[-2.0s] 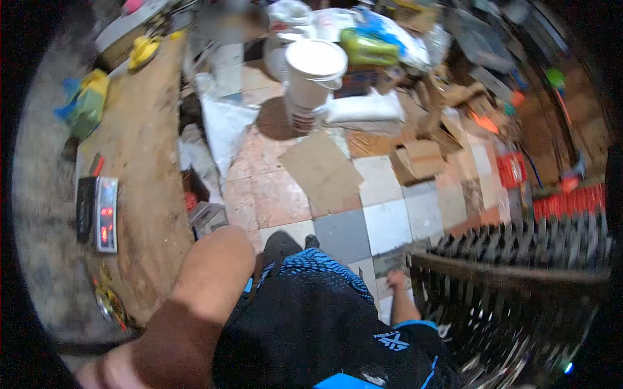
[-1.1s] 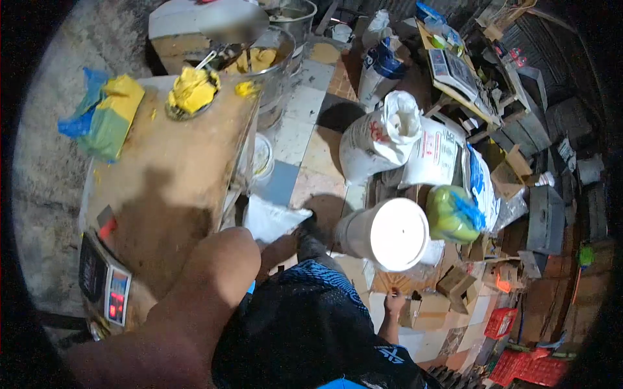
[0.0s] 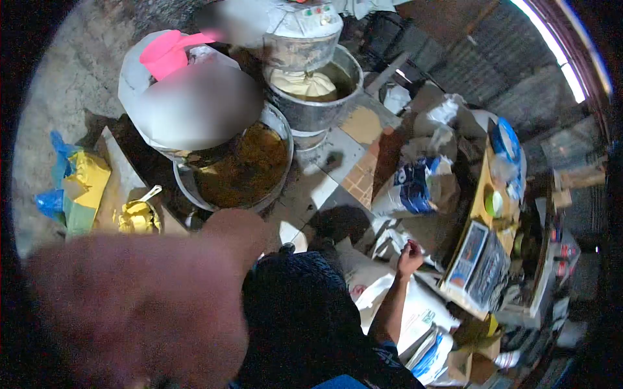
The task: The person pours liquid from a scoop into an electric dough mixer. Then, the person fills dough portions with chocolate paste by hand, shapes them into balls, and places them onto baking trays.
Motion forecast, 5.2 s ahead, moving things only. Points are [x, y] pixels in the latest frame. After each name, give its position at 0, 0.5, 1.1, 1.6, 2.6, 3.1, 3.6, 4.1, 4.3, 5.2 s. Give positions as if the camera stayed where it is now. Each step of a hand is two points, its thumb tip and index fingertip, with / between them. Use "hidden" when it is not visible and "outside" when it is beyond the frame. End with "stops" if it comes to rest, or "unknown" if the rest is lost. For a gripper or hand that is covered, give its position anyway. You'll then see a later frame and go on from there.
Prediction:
pink plastic scoop: [168, 53] [168, 53] [167, 56] [218, 29] [334, 71] [333, 75] [330, 84] stops
left hand: outside/[151, 383] [294, 214]/[284, 217] [299, 195]/[298, 201] [299, 193]/[297, 202] [316, 160]/[309, 174] [323, 170]/[316, 180] [320, 168]/[317, 176] [321, 172]/[318, 180] [323, 167]/[319, 177] [320, 177]/[318, 183]
right hand: [408, 242]/[408, 238] [373, 89]/[373, 89] [173, 37]/[180, 50] [246, 12]/[253, 24] [351, 56]/[352, 64] [347, 60]/[352, 70] [347, 69]/[350, 77] [349, 73]/[348, 78] [350, 76]/[345, 78] [348, 72]/[348, 79]

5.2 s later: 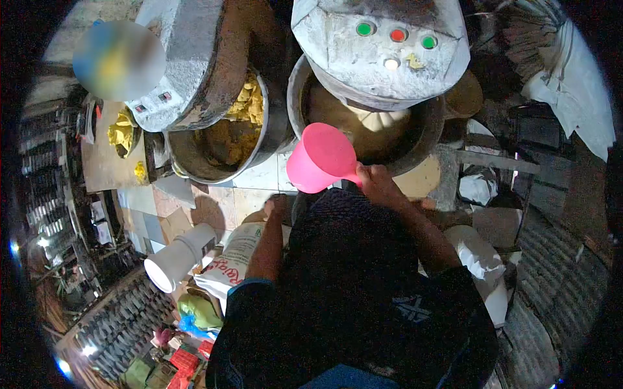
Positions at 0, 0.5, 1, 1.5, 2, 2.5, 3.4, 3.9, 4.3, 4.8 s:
pink plastic scoop: [323, 159] [321, 159] [322, 160] [320, 160] [317, 157] [208, 105] [118, 62] hidden hidden hidden
left hand: [281, 193]/[279, 192] [282, 196]/[280, 197] [283, 190]/[280, 194] [284, 190]/[279, 193] [275, 190]/[274, 189] [206, 209]/[206, 203] [197, 245]/[195, 241] [194, 240]/[196, 243] [180, 246]/[182, 244] [142, 255]/[144, 249]
right hand: [357, 166]/[357, 168] [356, 174]/[356, 167] [355, 176]/[356, 169] [356, 172]/[356, 164] [350, 177]/[349, 164] [243, 113]/[271, 115] [113, 51]/[125, 51] [47, 169]/[48, 159] [63, 208]/[63, 204] [70, 228]/[71, 226]

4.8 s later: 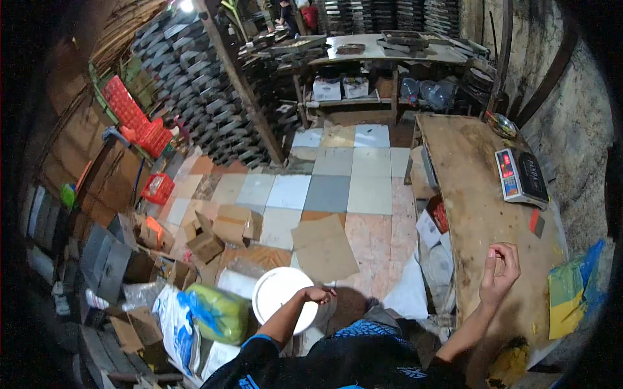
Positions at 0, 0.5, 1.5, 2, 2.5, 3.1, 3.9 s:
pale dough ball: hidden hidden hidden [293, 42] [286, 53] [324, 29] [328, 34]
left hand: [328, 298]/[336, 295] [306, 211]/[312, 213] [322, 129]/[321, 129] [331, 74]/[328, 73] [287, 49]/[283, 50] [326, 30]/[320, 23] [327, 33]/[324, 34]
right hand: [495, 248]/[495, 246] [454, 126]/[456, 128] [390, 151]/[391, 155] [358, 59]/[358, 58] [357, 48]/[358, 49] [344, 32]/[343, 34] [332, 32]/[328, 29]

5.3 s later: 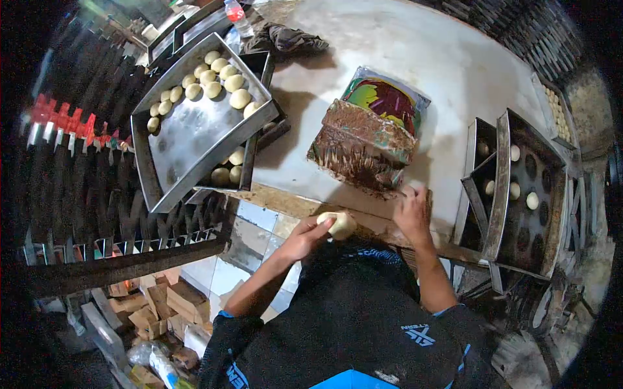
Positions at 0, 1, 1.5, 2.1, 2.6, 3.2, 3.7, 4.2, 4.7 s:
pale dough ball: [337, 225] [315, 185] [347, 170] [299, 190] [221, 298] [269, 328] [482, 304] [541, 238] [535, 161]
thin metal spreading utensil: [399, 193] [376, 179] [384, 174] [405, 197] stops
left hand: [328, 214]/[339, 215] [303, 177]/[312, 169] [330, 162]/[341, 159] [316, 213]/[282, 181] [236, 301]/[219, 291] [261, 331]/[276, 313] [511, 288]/[497, 286] [514, 273]/[519, 254] [389, 220]/[383, 206]
right hand: [402, 195]/[406, 185] [386, 178]/[381, 176] [406, 191]/[400, 174] [307, 205]/[311, 194] [222, 304]/[222, 291] [276, 334]/[276, 325] [498, 301]/[497, 293] [549, 229]/[541, 225] [528, 162]/[535, 146]

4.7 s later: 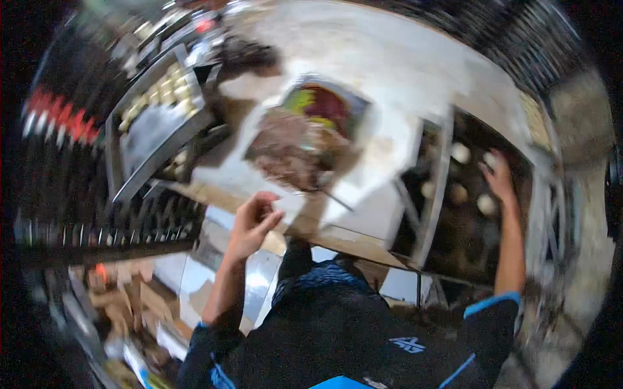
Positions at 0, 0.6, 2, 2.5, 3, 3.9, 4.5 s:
pale dough ball: [167, 98] [174, 95] [205, 263] [225, 224] [218, 188] [268, 165] [174, 206]
thin metal spreading utensil: [334, 198] [334, 198] [334, 198] [326, 189] [301, 157] [303, 170] [328, 205]
left hand: [283, 214]/[279, 200] [174, 90]/[166, 94] [198, 262]/[213, 257] [218, 222]/[231, 218] [209, 182]/[217, 171] [255, 155]/[269, 151] [193, 222]/[165, 198]
right hand: [482, 163]/[492, 145] [429, 190]/[433, 183] [200, 248]/[204, 241] [330, 195]/[336, 186] [310, 167]/[306, 157] [320, 188]/[308, 169] [171, 220]/[173, 201]

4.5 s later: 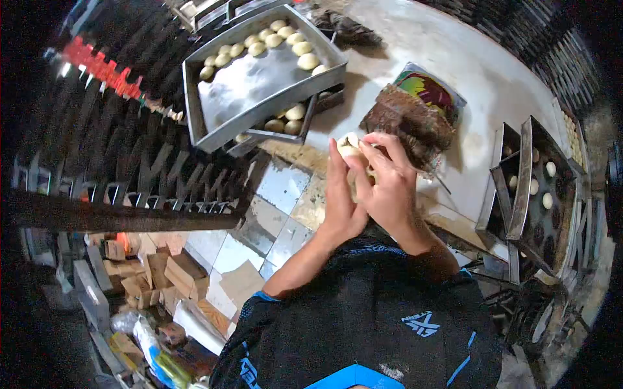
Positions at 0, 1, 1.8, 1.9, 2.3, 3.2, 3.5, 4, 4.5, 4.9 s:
pale dough ball: [350, 148] [383, 299] [523, 257] [540, 255] [537, 242] [531, 218] stops
pale dough ball: [257, 49] [257, 49] [257, 49] [257, 49] [257, 49] [305, 16] [491, 172] [484, 222] [366, 223] [357, 167]
thin metal spreading utensil: [440, 182] [440, 182] [440, 182] [440, 182] [440, 182] [440, 182] [440, 182] [440, 182] [440, 182] [434, 164]
left hand: [361, 173]/[335, 137] [361, 309]/[387, 290] [515, 266]/[510, 261] [519, 274]/[520, 261] [494, 234]/[502, 213] [312, 26]/[297, 12] [486, 189]/[499, 131] [479, 234]/[476, 193] [358, 219]/[372, 214] [358, 163]/[362, 154]
right hand: [350, 162]/[361, 140] [389, 300]/[400, 284] [528, 265]/[535, 251] [541, 250]/[540, 243] [519, 231]/[528, 211] [517, 170]/[515, 165] [496, 167]/[488, 153] [494, 216]/[483, 197] [378, 199]/[372, 189] [438, 179]/[440, 162]

